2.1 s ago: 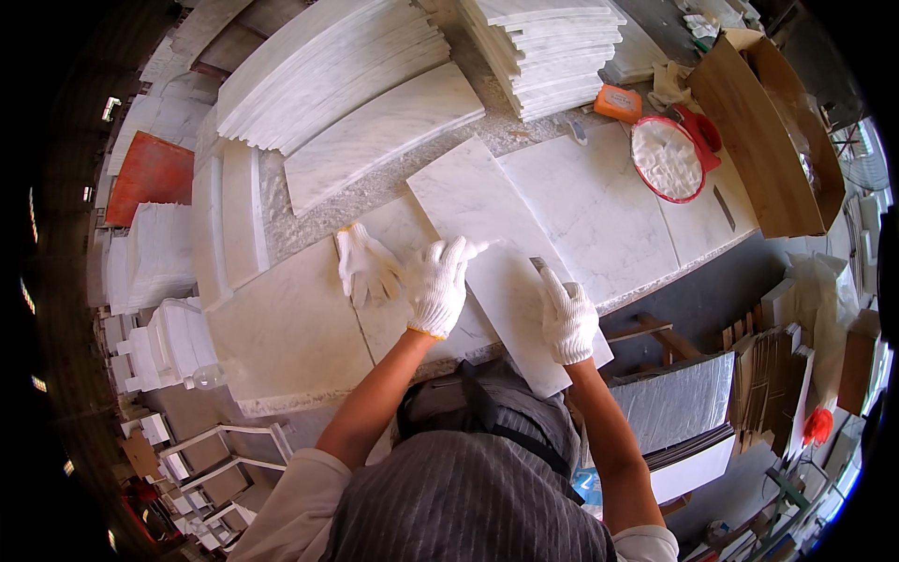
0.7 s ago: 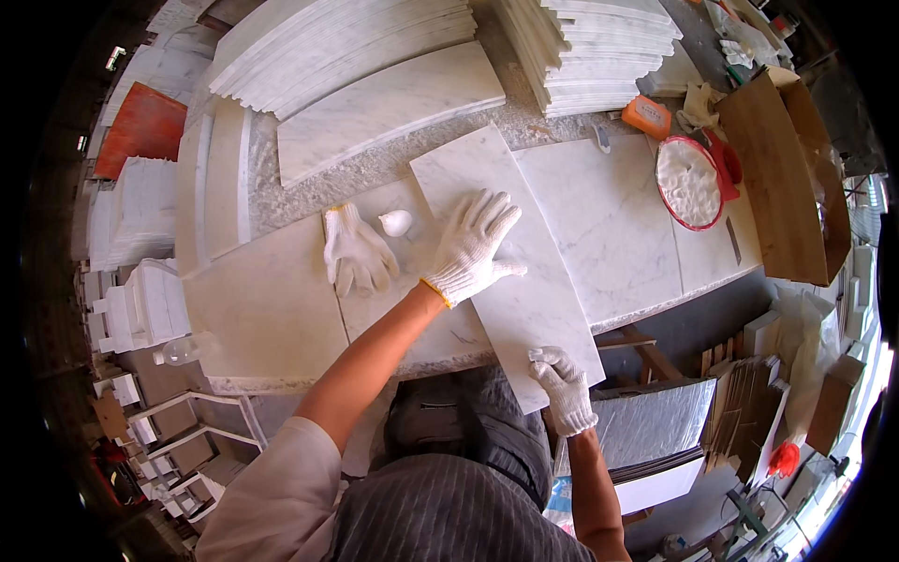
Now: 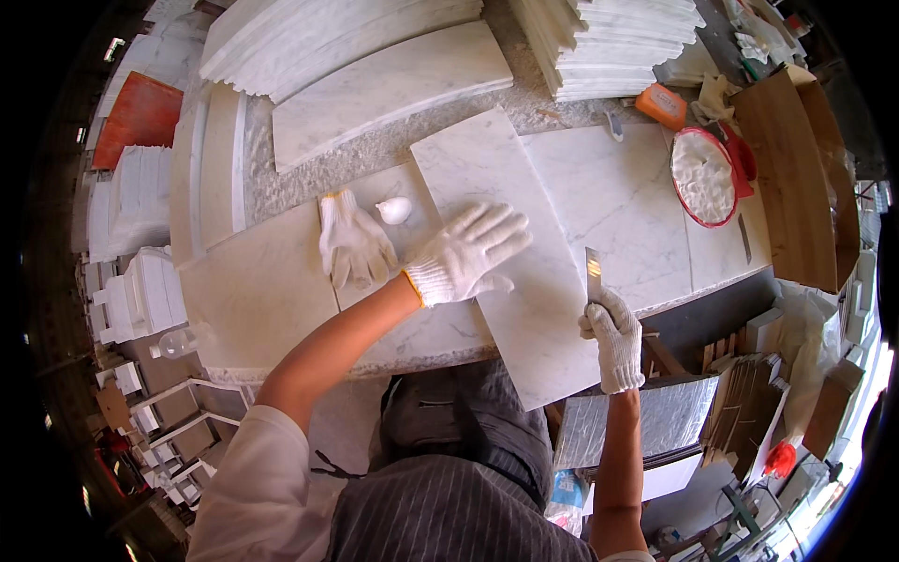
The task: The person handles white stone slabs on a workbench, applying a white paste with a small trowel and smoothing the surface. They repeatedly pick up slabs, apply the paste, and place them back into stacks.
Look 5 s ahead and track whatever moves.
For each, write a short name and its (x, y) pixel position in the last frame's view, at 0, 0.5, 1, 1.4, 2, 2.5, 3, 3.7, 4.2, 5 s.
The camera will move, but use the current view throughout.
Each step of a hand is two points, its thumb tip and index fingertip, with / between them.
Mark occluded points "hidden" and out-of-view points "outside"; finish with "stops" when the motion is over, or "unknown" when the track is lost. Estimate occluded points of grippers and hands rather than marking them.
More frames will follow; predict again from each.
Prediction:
thin metal scraper blade: (594, 274) (523, 222) (512, 219) (508, 218) (509, 283) (498, 303) (574, 277) (507, 221) (498, 228) (495, 229)
left hand: (511, 287)/(526, 231) (502, 373)/(518, 345) (498, 360)/(508, 338) (496, 359)/(508, 338) (497, 358)/(508, 335) (513, 324)/(512, 313) (527, 272)/(532, 243) (499, 349)/(507, 332) stops
right hand: (593, 307)/(588, 290) (544, 252)/(545, 227) (531, 250)/(527, 219) (530, 246)/(522, 214) (537, 305)/(525, 279) (521, 347)/(522, 307) (579, 315)/(585, 284) (532, 248)/(527, 225) (535, 247)/(522, 225) (532, 243)/(519, 224)

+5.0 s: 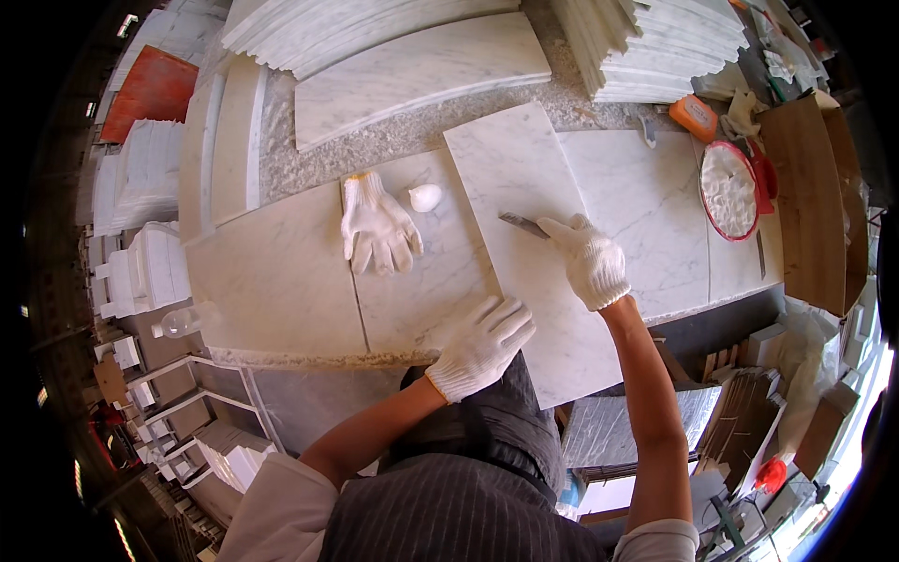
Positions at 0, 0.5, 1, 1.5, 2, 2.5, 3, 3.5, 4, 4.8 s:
thin metal scraper blade: (524, 225) (533, 212) (529, 221) (519, 277) (519, 309) (609, 329) (595, 339) (597, 333) stops
small paste-covered spatula: (648, 131) (648, 131) (648, 131) (648, 131) (648, 131) (648, 131) (657, 128) (528, 241) (530, 246) (539, 232)
left hand: (516, 349)/(528, 329) (519, 347)/(528, 330) (516, 347)/(527, 330) (512, 348)/(516, 334) (541, 336)/(535, 336) (620, 213)/(625, 196) (644, 125)/(642, 121) (513, 229)/(512, 226) (516, 243)/(524, 237) (522, 236)/(537, 229)
right hand: (561, 241)/(548, 222) (567, 236)/(558, 213) (564, 240)/(554, 219) (558, 289)/(548, 263) (529, 355)/(544, 312) (602, 347)/(606, 337) (589, 347)/(596, 333) (590, 344)/(598, 329) stops

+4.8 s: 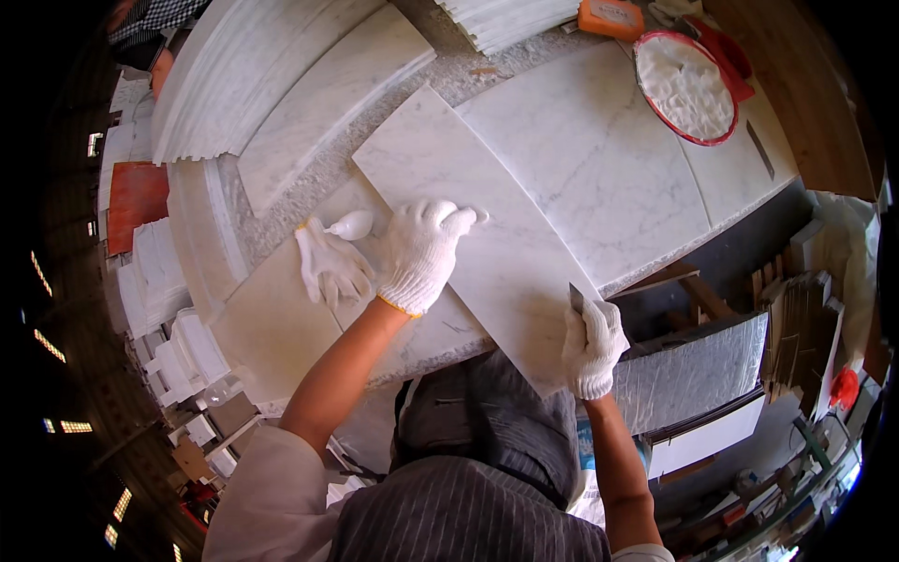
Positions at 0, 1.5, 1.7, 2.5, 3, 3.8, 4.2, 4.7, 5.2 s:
thin metal scraper blade: (576, 299) (729, 335) (722, 321) (671, 298) (625, 291) (480, 279) (467, 287) (487, 352) (592, 293)
small paste-covered spatula: (475, 215) (594, 95) stops
left hand: (461, 225)/(475, 212) (495, 225)/(482, 172) (545, 398)/(568, 388) (519, 408)/(532, 374) (506, 358)/(495, 338) (524, 364)/(514, 363) (534, 368)/(521, 365) (517, 376)/(512, 369) (516, 355)/(515, 347)
right hand: (572, 313)/(576, 295) (706, 341)/(696, 335) (699, 333)/(688, 323) (655, 321)/(647, 311) (624, 317)/(623, 309) (517, 306)/(505, 277) (494, 307)/(484, 284) (527, 354)/(512, 328) (616, 310)/(614, 300)

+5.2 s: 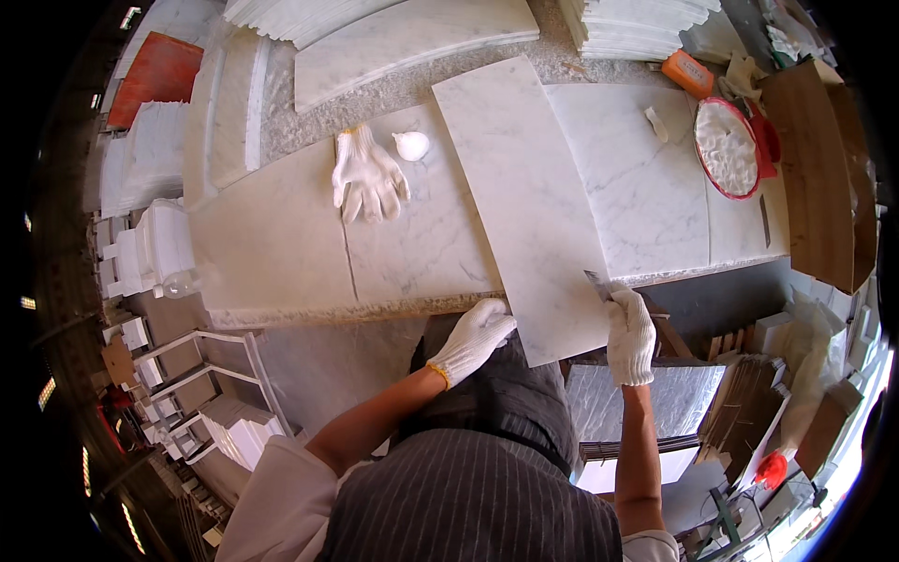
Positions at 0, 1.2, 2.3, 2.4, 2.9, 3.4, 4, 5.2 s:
white marble slab: (527, 207) (524, 217) (298, 173) (270, 183) (211, 122) (220, 94) (229, 99) (227, 102)
thin metal scraper blade: (598, 285) (577, 263) (371, 195) (327, 195) (242, 136) (244, 102) (339, 199) (603, 391)
left hand: (514, 321)/(511, 316) (511, 301)/(516, 298) (317, 269)/(324, 260) (286, 259)/(294, 252) (221, 181)/(229, 180) (219, 135)/(228, 138) (224, 129)/(221, 138) (536, 186)/(541, 142)
right hand: (616, 306)/(615, 297) (580, 291)/(577, 297) (378, 235)/(386, 244) (334, 228)/(343, 237) (245, 157)/(253, 158) (246, 118)/(252, 120) (341, 192)/(344, 198) (584, 407)/(582, 401)

